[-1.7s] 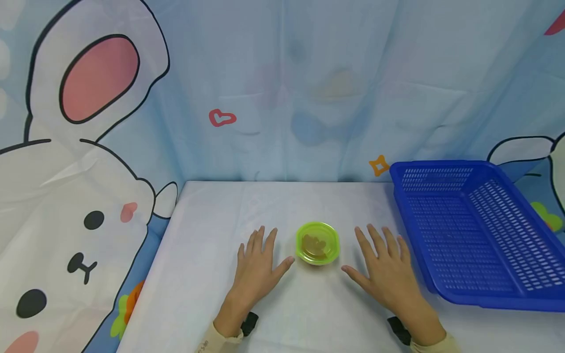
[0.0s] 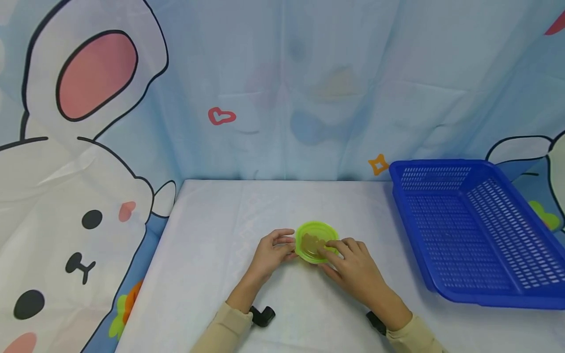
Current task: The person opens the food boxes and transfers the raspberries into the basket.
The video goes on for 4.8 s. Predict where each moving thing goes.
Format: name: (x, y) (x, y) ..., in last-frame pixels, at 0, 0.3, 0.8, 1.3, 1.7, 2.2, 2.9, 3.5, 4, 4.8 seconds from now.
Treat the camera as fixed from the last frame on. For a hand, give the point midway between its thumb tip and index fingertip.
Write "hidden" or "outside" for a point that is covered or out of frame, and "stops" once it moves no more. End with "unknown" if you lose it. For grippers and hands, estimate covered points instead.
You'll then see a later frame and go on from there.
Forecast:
green round plastic lid: (317, 242) (317, 241) (319, 233) (326, 227) (337, 217) (333, 206) (325, 213) stops
right hand: (333, 254) (335, 254) (343, 247) (356, 236) (370, 220) (364, 207) (358, 211) (361, 215) (350, 221) (330, 240)

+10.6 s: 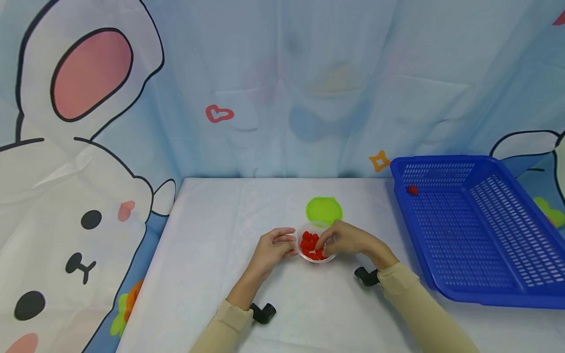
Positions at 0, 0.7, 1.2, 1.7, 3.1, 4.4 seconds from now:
red raspberry: hidden hidden (321, 241) (328, 228) hidden hidden
right hand: (335, 249) (336, 247) (337, 240) (345, 226) (420, 190) (373, 196)

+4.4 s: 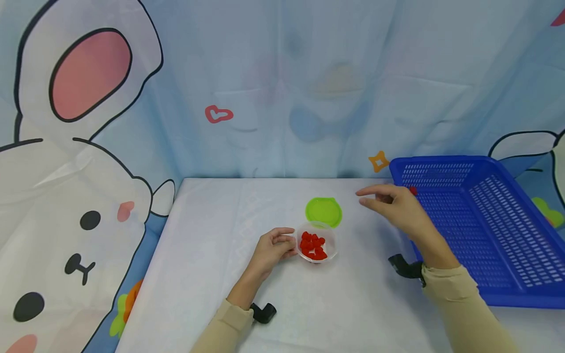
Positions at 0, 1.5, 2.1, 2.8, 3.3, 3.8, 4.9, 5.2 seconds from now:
red raspberry: hidden (303, 243) (309, 235) (347, 212) (413, 171) (416, 186) (413, 198) (413, 198)
right hand: (372, 196) (320, 242) (325, 235) (364, 211) (427, 173) (433, 183) (427, 176) (413, 179)

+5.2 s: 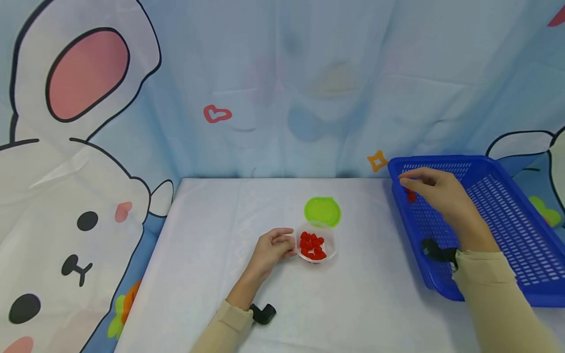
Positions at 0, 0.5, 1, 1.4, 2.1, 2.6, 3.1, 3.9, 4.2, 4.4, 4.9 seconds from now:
red raspberry: (304, 235) (304, 235) (304, 235) (304, 235) (304, 235) (308, 232) (322, 221) (408, 170) (412, 175) (407, 184) hidden
right hand: (411, 178) (367, 202) (335, 223) (326, 232) (321, 234) (326, 232) (340, 221) (422, 172) (426, 175) (423, 182) (418, 191)

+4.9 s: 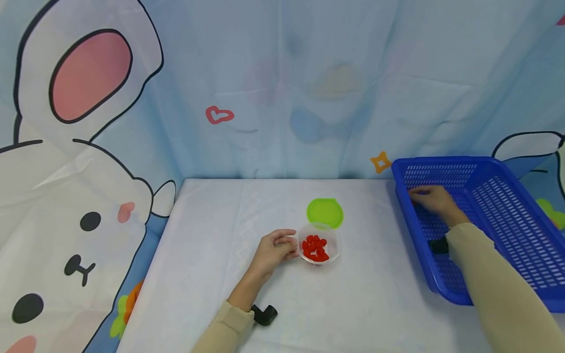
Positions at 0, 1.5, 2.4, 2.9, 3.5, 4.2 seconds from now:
red raspberry: hidden hidden (312, 245) (313, 245) (314, 241) (339, 217)
right hand: (422, 193) (353, 216) (328, 243) (328, 245) (329, 241) (357, 217)

